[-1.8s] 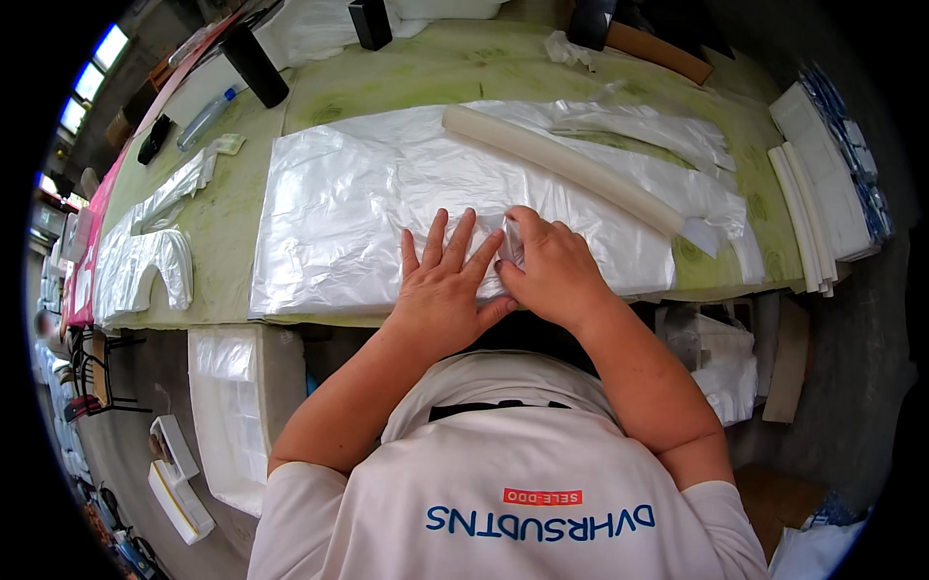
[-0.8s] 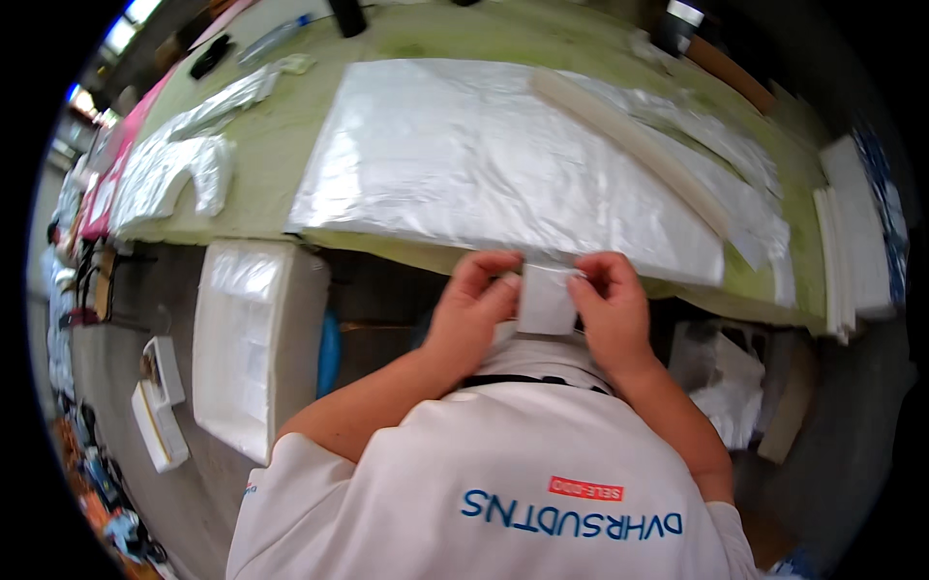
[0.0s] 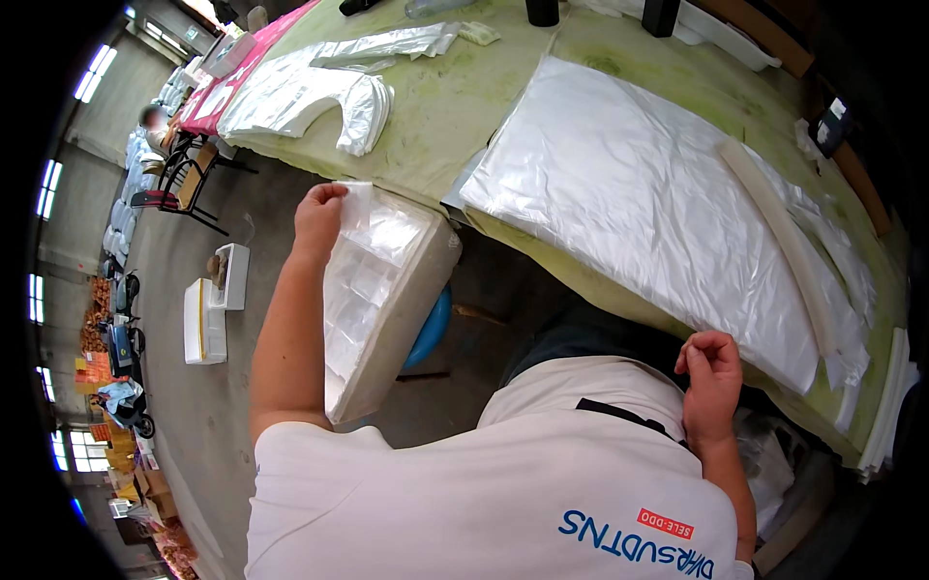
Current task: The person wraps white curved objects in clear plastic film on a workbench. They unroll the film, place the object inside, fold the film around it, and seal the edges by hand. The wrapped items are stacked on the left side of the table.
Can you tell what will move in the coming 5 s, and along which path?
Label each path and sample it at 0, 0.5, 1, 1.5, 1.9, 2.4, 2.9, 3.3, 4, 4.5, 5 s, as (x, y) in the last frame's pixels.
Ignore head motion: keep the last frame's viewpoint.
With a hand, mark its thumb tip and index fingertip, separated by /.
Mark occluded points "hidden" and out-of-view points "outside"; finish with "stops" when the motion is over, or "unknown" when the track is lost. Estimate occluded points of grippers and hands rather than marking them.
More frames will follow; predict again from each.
cream-white rolling tube: (787, 239) (787, 239) (787, 239) (787, 239) (776, 230) (751, 293) (741, 287) stops
small folded plastic film packet: (357, 207) (374, 224) (371, 245) (377, 248) hidden hidden hidden hidden hidden hidden hidden
thin translucent plastic sheet: hidden hidden hidden hidden (702, 255) (702, 255) (760, 284) (760, 286) (768, 298) (794, 294) (783, 273)
left hand: (339, 200)/(346, 190) (364, 219)/(375, 209) (377, 252)/(382, 238) (376, 260)/(385, 244) (413, 229)/(419, 224) (770, 354)/(792, 343) (783, 349)/(784, 336) (783, 342)/(784, 337) (794, 328)/(787, 319) (816, 327)/(812, 304) (835, 226)/(829, 220)
right hand: (692, 347)/(695, 342) (689, 347)/(694, 340) (690, 353)/(693, 346) (755, 358)/(760, 353) (805, 328)/(821, 297) (718, 378)/(749, 346) (728, 406)/(739, 385) (761, 409)/(781, 394) (792, 375)/(805, 360) (818, 321)/(848, 294) (829, 323)/(854, 319)

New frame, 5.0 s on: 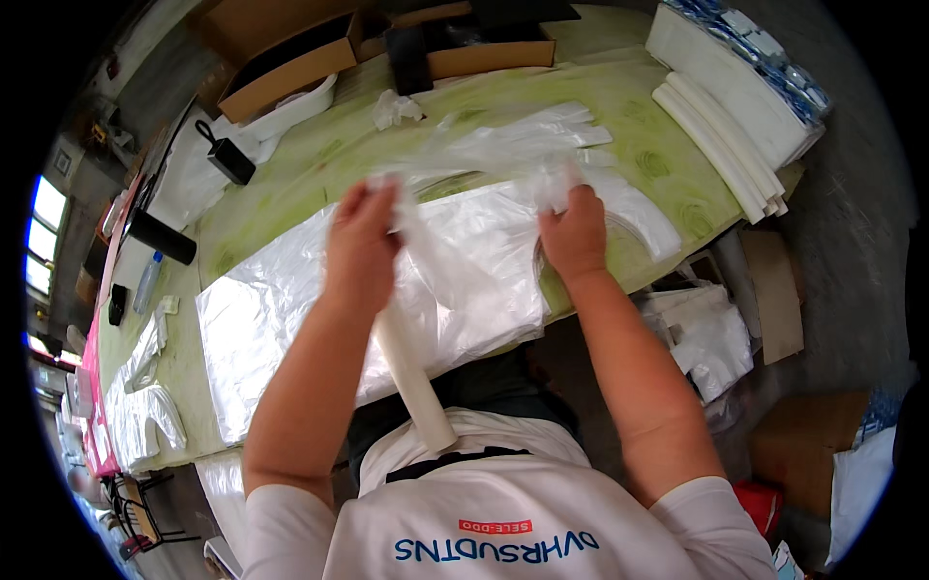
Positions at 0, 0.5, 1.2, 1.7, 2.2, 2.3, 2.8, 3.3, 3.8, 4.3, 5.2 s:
cream-white rolling tube: (386, 322) (386, 322) (370, 330) (342, 346) (336, 350) (342, 348) (338, 347) (330, 349) (319, 353) (272, 371) (217, 381)
thin translucent plastic sheet: (472, 225) (416, 285) (427, 277) (428, 263) (438, 263) (449, 264) (428, 267) (395, 283) (377, 282) (306, 318) (224, 350)
left hand: (386, 188)/(386, 186) (250, 329)/(228, 315) (366, 333)/(365, 292) (346, 343)/(338, 304) (331, 353)/(331, 319) (335, 351)/(336, 317) (329, 350)/(331, 318) (287, 371)/(291, 360) (313, 335)/(329, 312) (297, 401)/(285, 358) (237, 421)/(203, 397)
right hand: (544, 207)/(566, 169) (583, 187)/(595, 173) (396, 427)/(374, 407) (370, 319)/(345, 298) (574, 118)/(588, 118) (646, 119)/(657, 117) (389, 271)/(390, 227) (319, 382)/(301, 354) (309, 387)/(299, 370) (354, 447)/(334, 441) (376, 450)/(357, 447)

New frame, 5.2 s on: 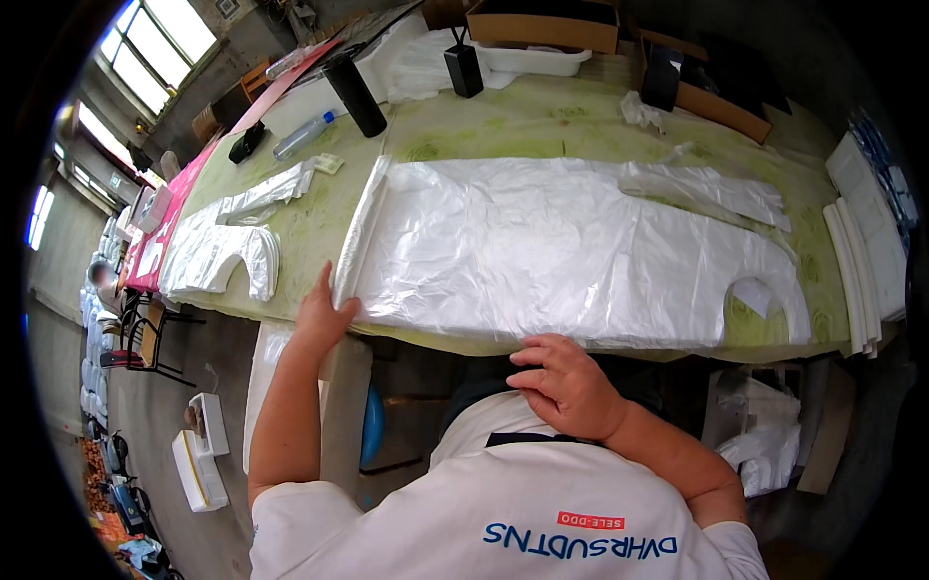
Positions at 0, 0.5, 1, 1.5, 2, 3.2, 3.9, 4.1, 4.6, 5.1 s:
cream-white rolling tube: (354, 254) (473, 309) (496, 330) (506, 319) (587, 311) (611, 345) (703, 414) (664, 332) (653, 207) (655, 225)
thin translucent plastic sheet: (361, 232) (473, 273) (498, 302) (505, 292) (582, 278) (569, 276) (580, 271) (572, 288) (570, 305) (570, 292)
left hand: (354, 301)/(328, 261) (464, 333)/(458, 296) (505, 398)/(466, 334) (517, 382)/(478, 334) (561, 332)/(543, 263) (529, 188)/(524, 191) (580, 303)/(586, 233) (557, 383)/(592, 310) (550, 358)/(598, 342) (561, 329)/(557, 261)
right hand: (530, 394)/(518, 383) (531, 362)/(518, 344) (513, 344)/(502, 354) (521, 359)/(516, 367) (599, 352)/(590, 346) (642, 450)/(645, 419) (709, 513)/(715, 478) (715, 434)/(727, 389) (704, 278)/(712, 237) (586, 314)/(587, 306)

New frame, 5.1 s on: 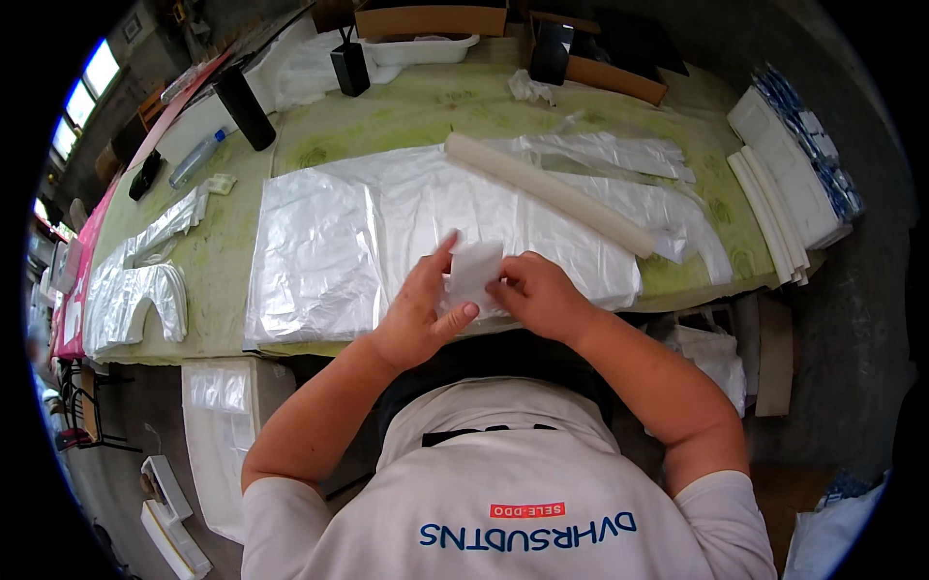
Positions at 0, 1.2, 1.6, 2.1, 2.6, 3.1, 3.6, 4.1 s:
thin translucent plastic sheet: (473, 273) (449, 257) (445, 279) (458, 300) (452, 312) (478, 316) (484, 307) (486, 265)
left hand: (472, 311)/(455, 243) (479, 297)/(444, 234) (471, 315)/(427, 250) (482, 347)/(460, 275) (467, 350)/(453, 285) (465, 354)/(500, 301) (456, 323)/(474, 295) (464, 280)/(451, 284)
right hand: (494, 292)/(494, 284) (469, 281)/(473, 260) (467, 281)/(464, 271) (480, 317)/(482, 311) (474, 315)/(475, 308) (500, 337)/(500, 330) (522, 307)/(515, 295) (508, 281)/(517, 284)

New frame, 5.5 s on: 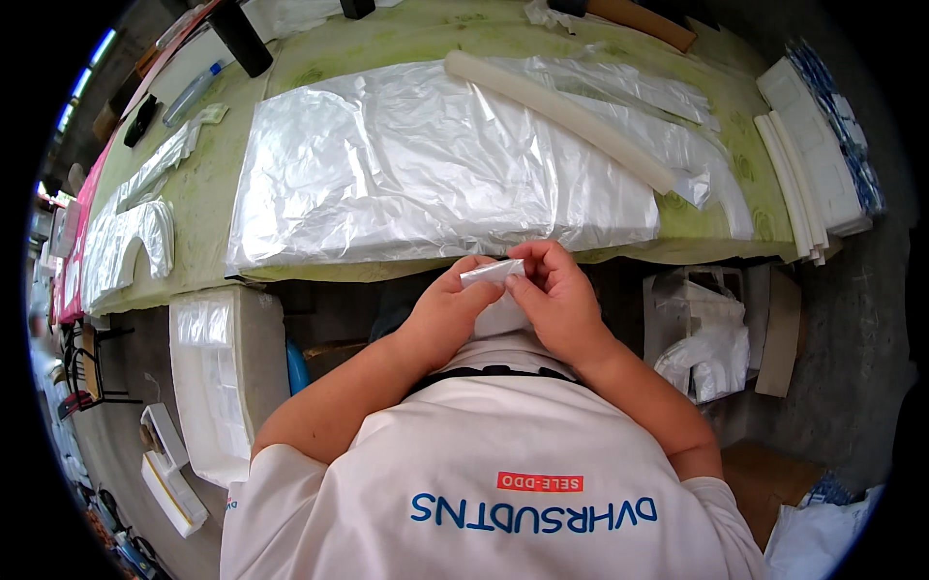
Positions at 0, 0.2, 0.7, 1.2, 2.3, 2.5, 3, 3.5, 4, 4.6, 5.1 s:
cream-white rolling tube: (566, 115) (566, 115) (566, 115) (566, 115) (571, 122) (585, 126) (580, 143) (508, 174) (494, 169) stops
thin translucent plastic sheet: (493, 287) (498, 292) (298, 282) (244, 376) hidden hidden hidden hidden hidden hidden hidden
thin translucent plastic sheet: (486, 159) (486, 159) (486, 159) (486, 159) (486, 159) (486, 159) (486, 159) (486, 159) (486, 159) (486, 159) (526, 181)
left hand: (495, 282)/(502, 269) (462, 296)/(445, 270) (278, 300)/(275, 290) (233, 372)/(235, 364) (232, 302)/(228, 286) (369, 223)/(375, 190) (420, 137)/(405, 95) (361, 150)/(352, 99) (511, 210)/(532, 166) (589, 227)/(595, 199) (590, 197)/(584, 195)
right hand: (507, 281)/(510, 257) (514, 276)/(521, 251) (509, 287)/(503, 263) (483, 291)/(475, 277) (654, 219)/(652, 176) (655, 215)/(662, 175) (608, 263)/(617, 237) (534, 273)/(544, 247) (627, 193)/(636, 174) (761, 181)/(765, 178) (636, 248)/(640, 227)

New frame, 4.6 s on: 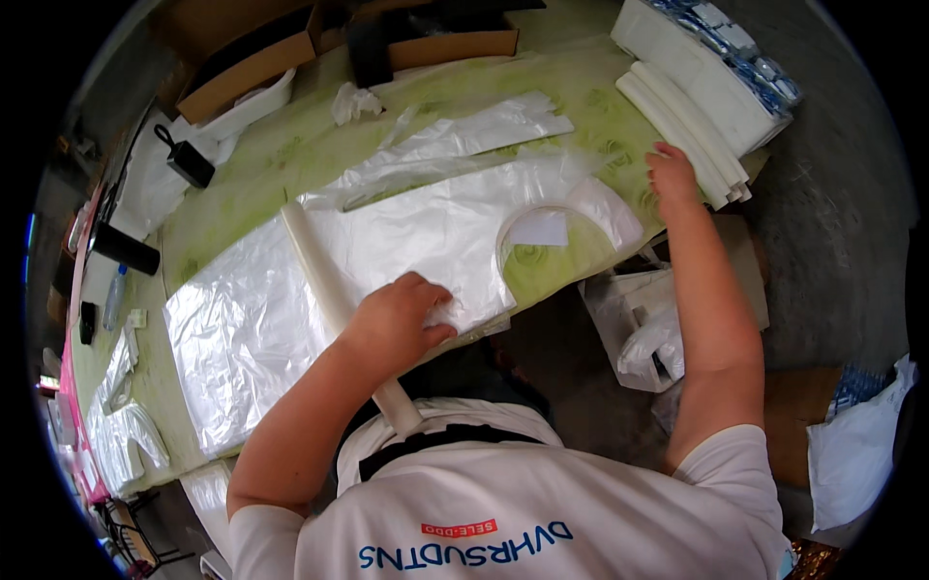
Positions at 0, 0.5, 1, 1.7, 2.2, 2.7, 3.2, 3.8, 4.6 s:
thin translucent plastic sheet: (421, 261) (408, 267) (412, 268) (416, 269) (416, 264) (463, 222) (457, 219) (374, 287) (359, 288)
left hand: (445, 331)/(442, 300) (434, 304)/(433, 298) (460, 311)/(450, 296) (450, 306)/(444, 296) (413, 284)/(412, 275) (442, 286)/(433, 261) (405, 180)/(403, 187) (211, 345)/(192, 325) (326, 330)/(308, 282)
right hand: (639, 154)/(644, 146) (493, 335)/(485, 319) (492, 295)/(490, 256) (471, 337)/(464, 304) (465, 342)/(457, 320) (512, 182)/(553, 135) (543, 194)/(569, 154) (652, 202)/(665, 193) (392, 439)/(362, 425)

